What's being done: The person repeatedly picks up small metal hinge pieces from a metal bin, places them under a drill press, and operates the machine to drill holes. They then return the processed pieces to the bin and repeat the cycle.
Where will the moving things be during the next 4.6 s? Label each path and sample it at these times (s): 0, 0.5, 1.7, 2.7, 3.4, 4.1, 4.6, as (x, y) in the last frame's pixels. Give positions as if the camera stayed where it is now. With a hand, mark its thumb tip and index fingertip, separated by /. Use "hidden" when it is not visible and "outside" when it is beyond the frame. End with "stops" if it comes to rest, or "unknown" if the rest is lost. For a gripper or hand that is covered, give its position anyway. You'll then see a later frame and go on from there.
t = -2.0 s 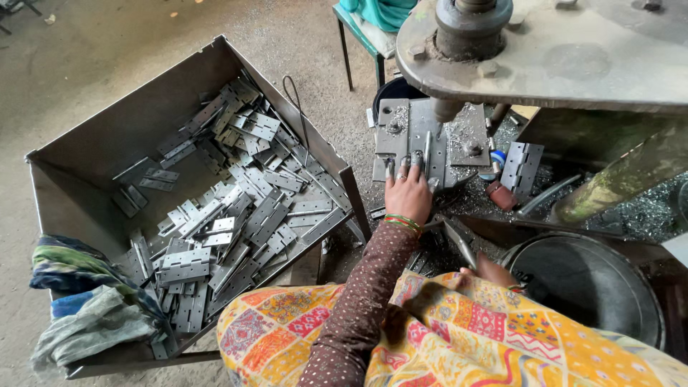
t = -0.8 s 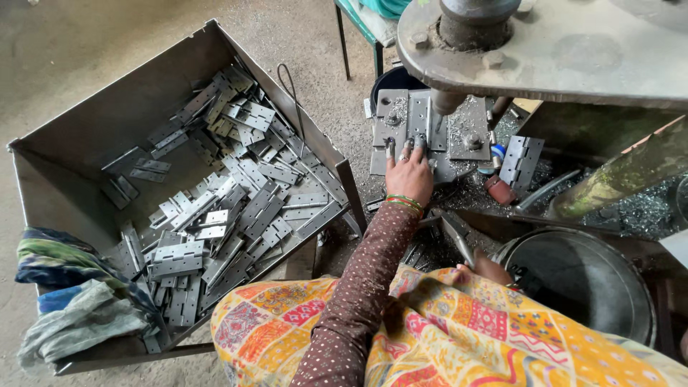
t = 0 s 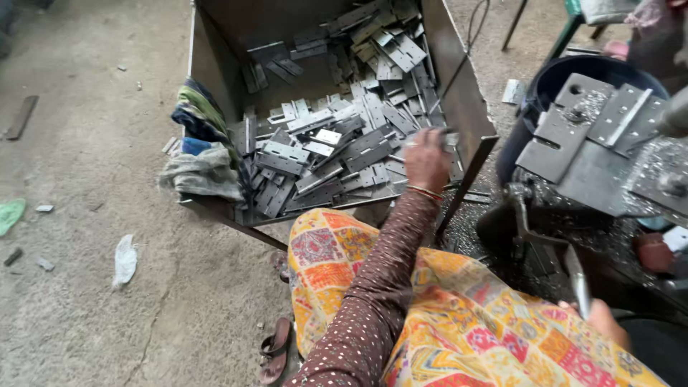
metal drill press lever handle: (578, 282) (587, 285) (560, 259) (573, 275) (569, 279) (566, 281) (573, 273)
steel hinge: hidden (385, 142) (606, 154) (618, 157) (618, 146) (622, 146) (633, 132)
left hand: (442, 151)/(441, 136) (383, 152)/(381, 141) (584, 175)/(581, 139) (601, 191)/(594, 168) (594, 177)/(593, 162) (589, 181)/(591, 167) (599, 168)/(595, 165)
right hand: (562, 312)/(582, 320) (569, 308)/(588, 317) (547, 286)/(570, 290) (562, 299)/(583, 307) (562, 300)/(580, 303) (556, 300)/(576, 308) (561, 298)/(584, 305)

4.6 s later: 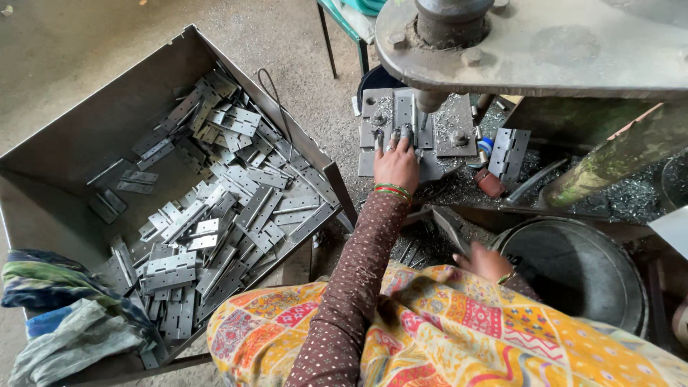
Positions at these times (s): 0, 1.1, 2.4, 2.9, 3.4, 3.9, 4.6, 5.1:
steel hinge: (414, 120) (415, 120) (414, 163) (416, 142) (412, 138) (412, 142) (411, 114) (397, 117)
left hand: (410, 155)/(408, 152) (410, 163)/(409, 164) (419, 198)/(402, 169) (422, 167)/(410, 153) (418, 160)/(410, 150) (415, 175)/(411, 168) (412, 157)/(411, 158) (394, 167)/(393, 156)

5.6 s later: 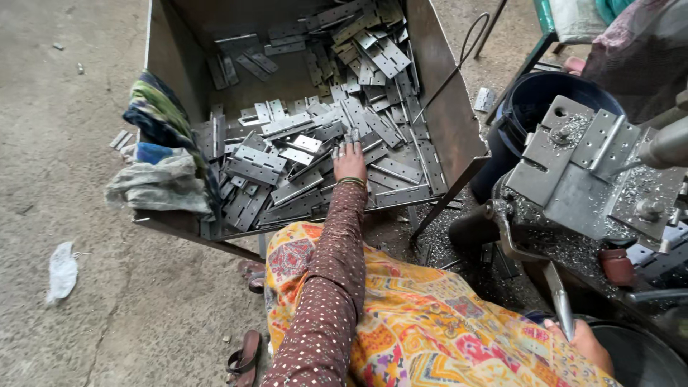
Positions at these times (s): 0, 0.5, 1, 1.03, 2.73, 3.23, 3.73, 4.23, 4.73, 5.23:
metal drill press lever handle: (559, 299) (564, 296) hidden hidden (542, 264) (535, 283) (546, 288) (548, 286) (530, 290) (522, 293)
steel hinge: (368, 151) (387, 154) (397, 163) (399, 164) (515, 155) (580, 211) (584, 204) (588, 198) (587, 189) (582, 176)
left hand: (358, 155)/(356, 136) (387, 165)/(375, 139) (384, 172)/(383, 158) (387, 170)/(383, 157) (493, 166)/(482, 143) (545, 230)/(531, 192) (562, 243)/(570, 217) (562, 224)/(552, 202) (559, 218)/(548, 196) (551, 203)/(547, 193)

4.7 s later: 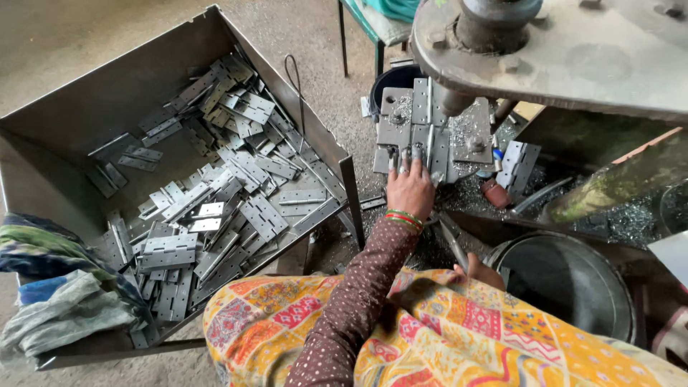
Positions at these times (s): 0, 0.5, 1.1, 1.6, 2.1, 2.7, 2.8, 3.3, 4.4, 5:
metal drill press lever handle: (455, 245) (453, 250) (453, 242) (457, 230) (454, 239) (452, 238) (452, 237) (451, 238) (453, 244) (455, 244)
steel hinge: (430, 152) (426, 143) (430, 124) (429, 112) (427, 115) (435, 160) (429, 141) (420, 161) (424, 136) (432, 120)
left hand: (431, 181)/(418, 167) (423, 171)/(419, 164) (425, 156)/(422, 155) (420, 149)/(421, 149) (419, 154)/(418, 153) (432, 179)/(432, 175) (439, 164)/(436, 161) (429, 187)/(409, 163) (421, 162)/(417, 150) (429, 157)/(424, 148)
right hand: (454, 269)/(467, 268) (455, 270)/(470, 262) (455, 262)/(472, 259) (459, 256)/(478, 252) (454, 261)/(473, 259) (453, 259)/(470, 256) (453, 261)/(471, 259) (452, 262)/(474, 256) (454, 264)/(468, 266) (455, 264)/(469, 259)

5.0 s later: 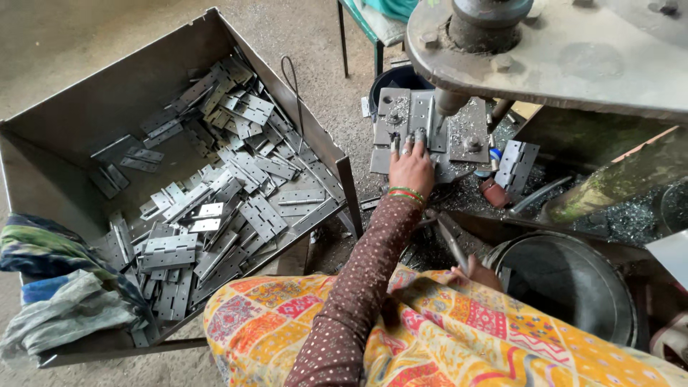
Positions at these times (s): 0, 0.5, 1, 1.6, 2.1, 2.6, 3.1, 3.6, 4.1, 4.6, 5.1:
metal drill press lever handle: (454, 245) (456, 235) (464, 245) (466, 240) (464, 238) (461, 242) (454, 240) (449, 230) (449, 241) (450, 239) (453, 232)
steel hinge: (429, 121) (424, 113) (426, 107) (426, 107) (426, 107) (426, 107) (426, 107) (426, 107) (426, 107) (426, 107) hidden
steel hinge: (262, 217) (262, 217) (262, 217) (253, 211) (262, 207) (273, 182) (410, 145) (429, 161) (428, 147) (426, 138) (428, 131)
left hand: (426, 158)/(422, 149) (419, 153)/(419, 151) (387, 181)/(384, 163) (279, 217)/(247, 206) (283, 216)/(256, 209) (283, 193)/(255, 187) (416, 187)/(415, 157) (433, 189)/(418, 177) (423, 180)/(416, 169) (424, 166)/(417, 161) (420, 169)/(419, 167)
right hand: (453, 264)/(468, 260) (456, 261)/(474, 257) (454, 269)/(471, 268) (466, 264)/(484, 266) (461, 262)/(479, 268) (459, 263)/(474, 266) (452, 262)/(472, 265) (452, 259)/(472, 250) (450, 262)/(463, 262) (453, 260)/(470, 257) (453, 258)/(472, 252)

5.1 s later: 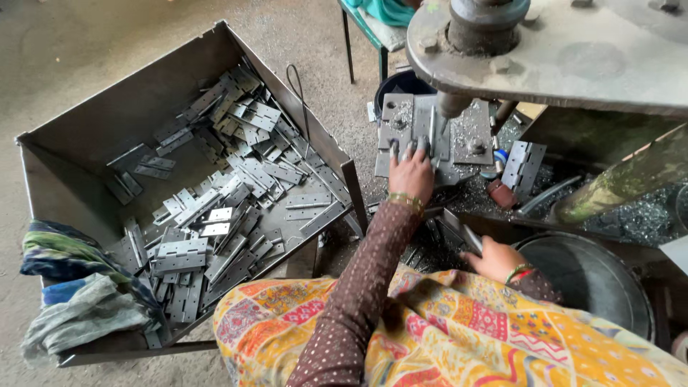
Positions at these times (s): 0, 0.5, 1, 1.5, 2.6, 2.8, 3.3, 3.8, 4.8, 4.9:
metal drill press lever handle: (463, 232) (461, 240) (456, 241) (460, 234) (459, 232) (457, 231) (464, 233) (459, 242) stops
steel hinge: (432, 132) (432, 123) (427, 106) (438, 173) (434, 151) (433, 144) (431, 143) (430, 138) (428, 119) (425, 116)
left hand: (427, 170)/(426, 168) (423, 160)/(424, 158) (419, 142)/(419, 144) (429, 198)/(431, 187) (442, 177)/(427, 161) (436, 174)/(424, 162) (428, 175)/(423, 169) (425, 175)/(421, 165) (423, 159)/(423, 158) (425, 169)/(425, 169)
right hand: (464, 259)/(484, 252) (460, 262)/(479, 255) (456, 266)/(470, 264) (460, 257)/(482, 255) (464, 258)/(483, 250) (459, 256)/(474, 255) (462, 257)/(482, 253) (457, 266)/(473, 264) (463, 270)/(470, 273) (458, 275)/(469, 277)

